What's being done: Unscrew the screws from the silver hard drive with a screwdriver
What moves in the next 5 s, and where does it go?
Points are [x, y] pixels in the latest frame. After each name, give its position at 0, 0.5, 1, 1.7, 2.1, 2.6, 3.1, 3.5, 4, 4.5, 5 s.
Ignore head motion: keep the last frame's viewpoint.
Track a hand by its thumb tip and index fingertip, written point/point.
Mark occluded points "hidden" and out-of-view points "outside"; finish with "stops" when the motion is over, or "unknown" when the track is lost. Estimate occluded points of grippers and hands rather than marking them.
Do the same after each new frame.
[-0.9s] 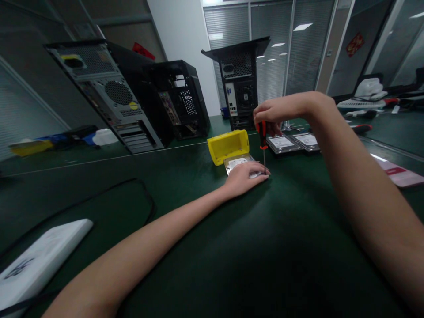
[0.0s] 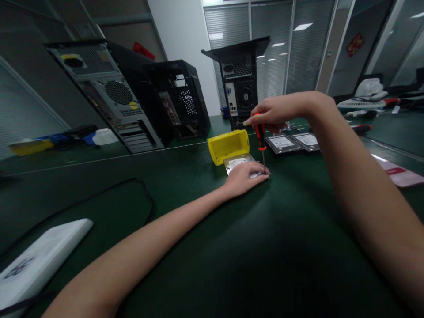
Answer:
right hand: [247, 127]/[256, 133] [252, 122]/[249, 126] [247, 125]/[253, 131] [250, 116]/[254, 129] [247, 125]/[248, 127] [244, 127]/[255, 132] [243, 124]/[255, 133] [251, 122]/[252, 132] [243, 127]/[254, 135] unknown

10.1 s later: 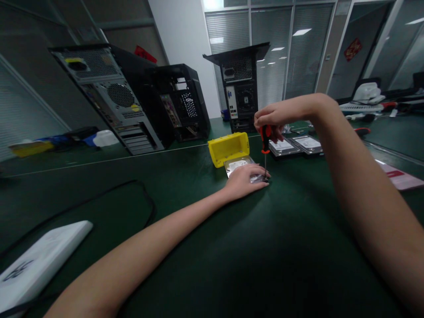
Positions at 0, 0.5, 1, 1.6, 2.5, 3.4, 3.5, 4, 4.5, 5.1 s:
right hand: [256, 127]/[255, 134] [247, 126]/[258, 140] [254, 124]/[260, 138] [253, 130]/[255, 132] [250, 132]/[257, 135] [249, 128]/[252, 133] [248, 128]/[254, 134] [252, 120]/[259, 135] [251, 130]/[253, 135] [247, 133]/[253, 136]

